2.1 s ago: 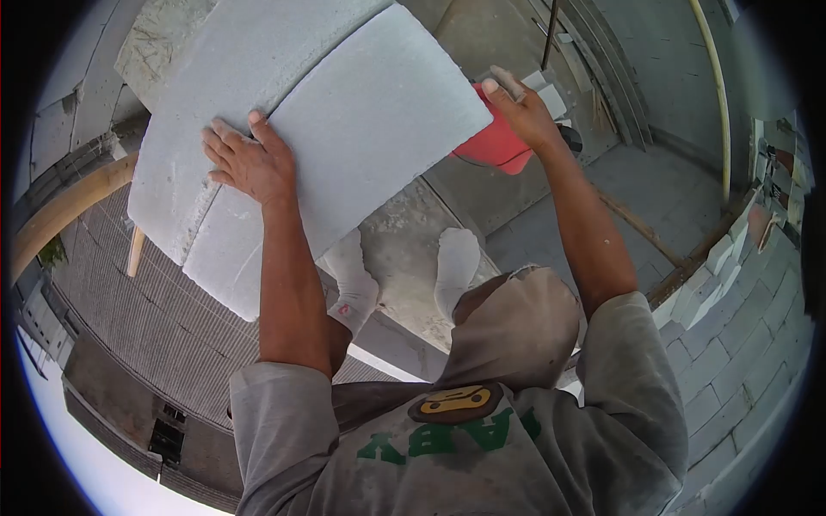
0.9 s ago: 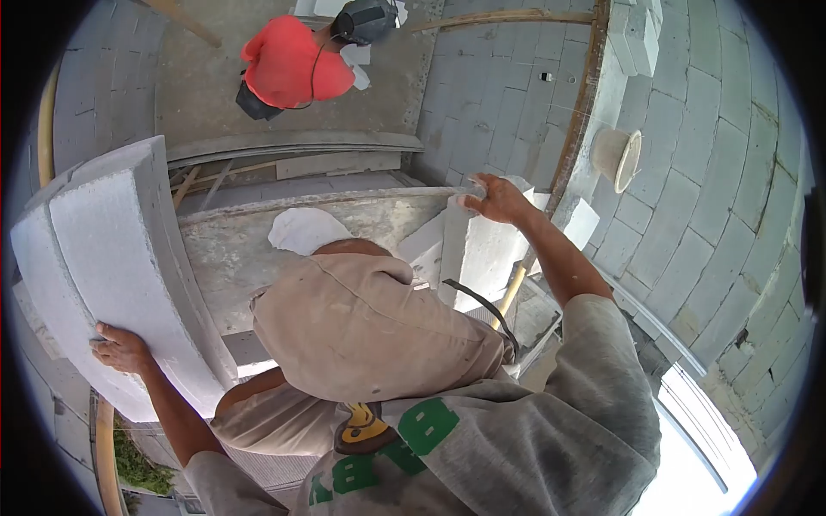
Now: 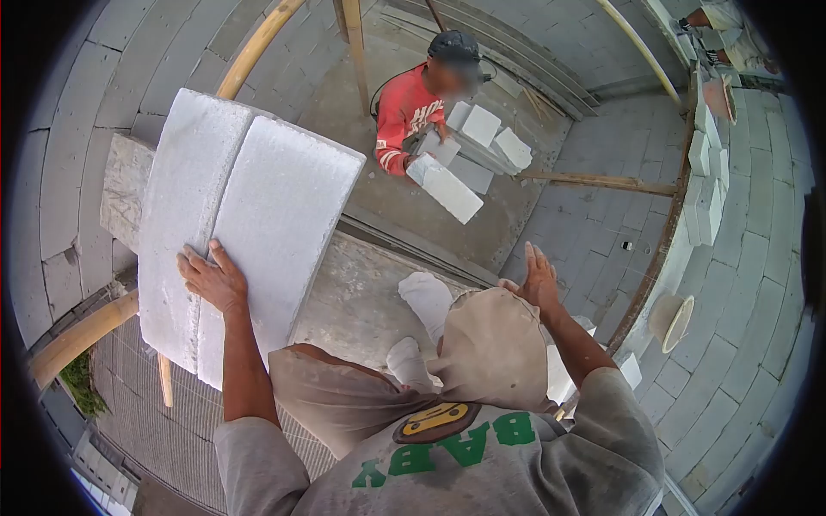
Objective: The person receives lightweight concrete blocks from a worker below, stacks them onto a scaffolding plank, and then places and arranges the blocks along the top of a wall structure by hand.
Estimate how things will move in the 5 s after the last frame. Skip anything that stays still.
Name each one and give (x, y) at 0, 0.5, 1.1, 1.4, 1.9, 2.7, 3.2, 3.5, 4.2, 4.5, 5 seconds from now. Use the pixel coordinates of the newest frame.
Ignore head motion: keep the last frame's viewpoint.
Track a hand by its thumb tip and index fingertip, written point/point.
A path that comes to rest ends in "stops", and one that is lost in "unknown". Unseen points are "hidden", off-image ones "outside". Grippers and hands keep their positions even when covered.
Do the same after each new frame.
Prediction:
grey concrete block with a broken end: (447, 188) (423, 164) (518, 207) (628, 263) (646, 373) (571, 395) (569, 392) (608, 373) stops
short square concrete block: hidden hidden hidden (475, 180) (475, 180) (475, 180) (475, 180) (475, 180) (456, 175) (591, 291) (583, 400)
right hand: (501, 285)/(530, 244) (423, 185)/(452, 134) (545, 233)/(580, 189) (666, 313)/(697, 293) (658, 413)/(662, 424) (568, 443)/(560, 438) (552, 423)/(546, 436) (540, 284)/(586, 263) (475, 212)/(507, 181) (631, 324)/(635, 314) (584, 438)/(570, 427)

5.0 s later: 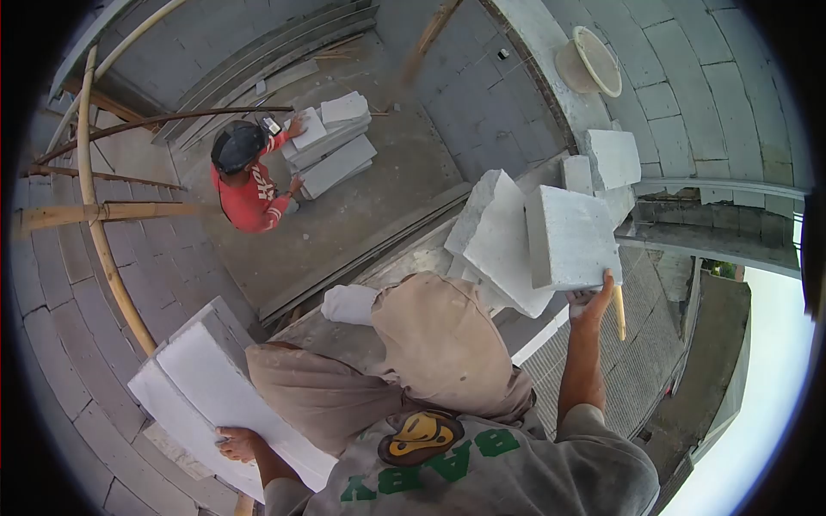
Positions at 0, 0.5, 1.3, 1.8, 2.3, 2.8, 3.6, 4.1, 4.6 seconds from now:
short square concrete block: (572, 237) (528, 253) (489, 255) stops
right hand: (610, 271)/(593, 267) (524, 229)/(534, 250) (333, 251)/(343, 235) (334, 250)/(346, 239) (338, 246)/(353, 240) (333, 253)/(346, 242) (340, 252)/(351, 240) (337, 244)/(348, 230) (334, 231)/(340, 213)

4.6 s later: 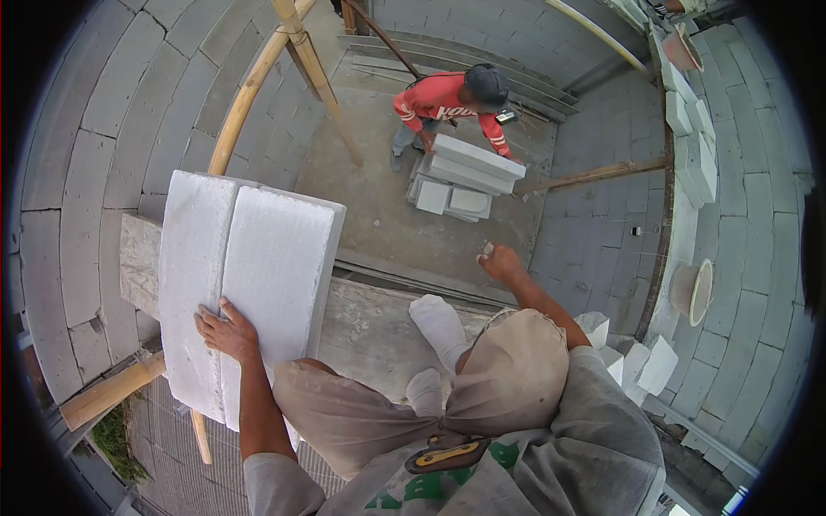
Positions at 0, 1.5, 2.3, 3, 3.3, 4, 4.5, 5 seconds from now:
long grey concrete block: (478, 160) (441, 173) (757, 337) (245, 344) (187, 319) (197, 302) (181, 298) (181, 298)
left hand: (224, 300)/(199, 307) (222, 303)/(202, 309) (379, 358)/(419, 361) (161, 418)/(202, 428) (142, 424)/(169, 429) (157, 403)/(174, 416) (180, 371)/(165, 371) (173, 374)/(163, 359)
right hand: (479, 259)/(489, 249) (484, 199)/(504, 167) unknown

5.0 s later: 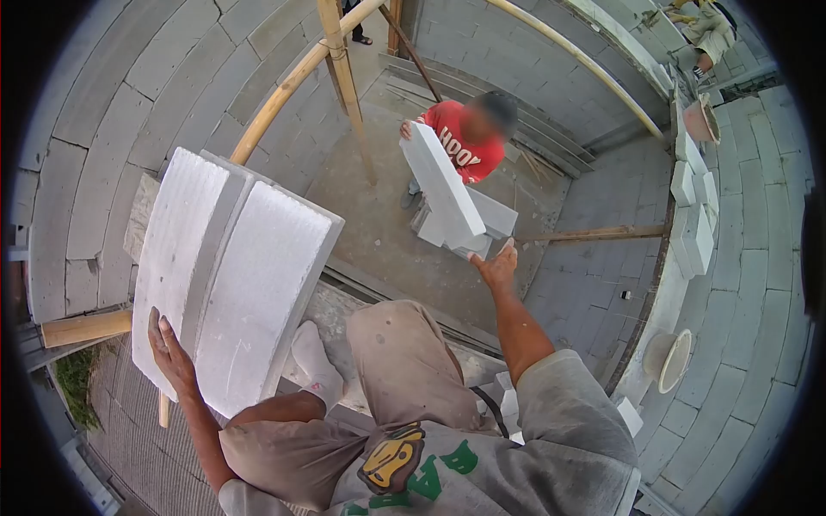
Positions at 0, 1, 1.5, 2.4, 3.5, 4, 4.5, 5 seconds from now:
long grey concrete block: (441, 187) (410, 200) (510, 186) (281, 296) (247, 294) stops
long grey concrete block: (492, 213) (492, 213) (492, 213) (492, 213) (492, 213) (492, 213) (492, 213) (443, 236)
left hand: (161, 324)/(154, 310) (153, 350)/(163, 340) (309, 223)/(322, 236) (177, 402)/(207, 398) (226, 284)/(207, 288) unknown
right hand: (469, 257)/(514, 242) (422, 211)/(452, 191) (597, 211)/(648, 31) (328, 127)/(336, 144) (316, 200)/(335, 177) (485, 282)/(509, 266) (501, 268)/(499, 228) (450, 263)/(437, 237)

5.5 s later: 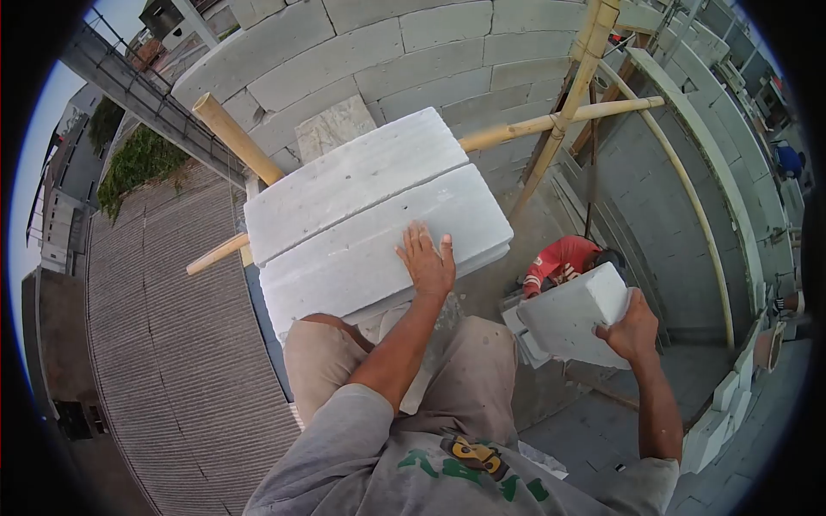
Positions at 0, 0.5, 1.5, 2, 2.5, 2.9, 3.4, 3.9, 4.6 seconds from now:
long grey concrete block: (574, 316) (681, 371) (367, 189) (344, 172) (360, 158) stops
long grey concrete block: hidden hidden hidden hidden (558, 284) (558, 284) (542, 297) (555, 299) (673, 458)
left hand: (447, 239)/(422, 225) (528, 284)/(549, 294) (224, 201)/(240, 223) (228, 201)/(232, 229) (251, 203)/(232, 213) (353, 230)/(331, 229) (402, 287)/(395, 292) (410, 304)/(405, 318) (508, 305)/(499, 343)

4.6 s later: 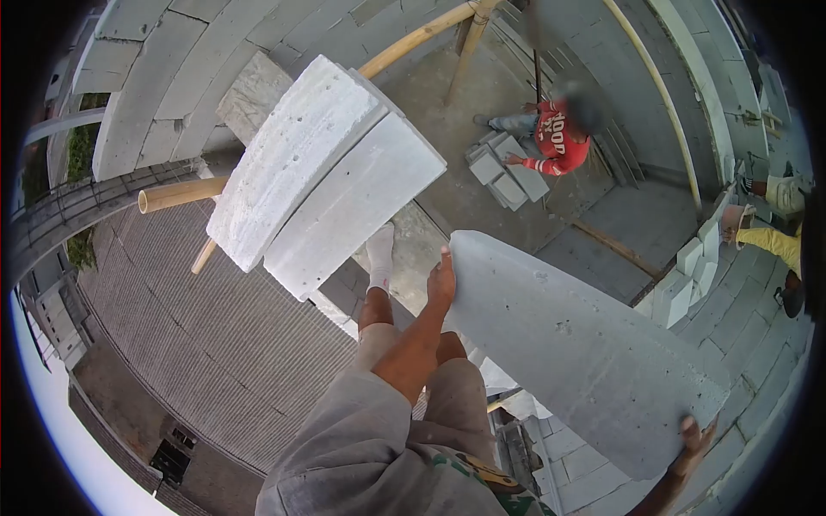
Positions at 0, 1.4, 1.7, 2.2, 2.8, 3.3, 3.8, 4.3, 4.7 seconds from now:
short square concrete block: (503, 362) (503, 362) (503, 362) (508, 366) (504, 350) (366, 230) (227, 222) (249, 210) (249, 210)
long grey concrete block: (581, 355) (362, 189) stops
left hand: (444, 248)/(449, 262) (303, 228)/(292, 230) (401, 249)/(386, 236) (530, 346)/(526, 328) (519, 341)/(504, 318) (327, 236)/(325, 232) (208, 233)/(216, 241) (381, 219)/(374, 199) (520, 297)/(516, 280)
right hand: (688, 420)/(708, 395) (386, 198)/(418, 179) (462, 304)/(473, 307) (497, 386)/(484, 393) (506, 367)/(501, 370) (399, 232)/(421, 204) (242, 210)/(251, 186) (423, 252)/(432, 252) (474, 354)/(470, 361)

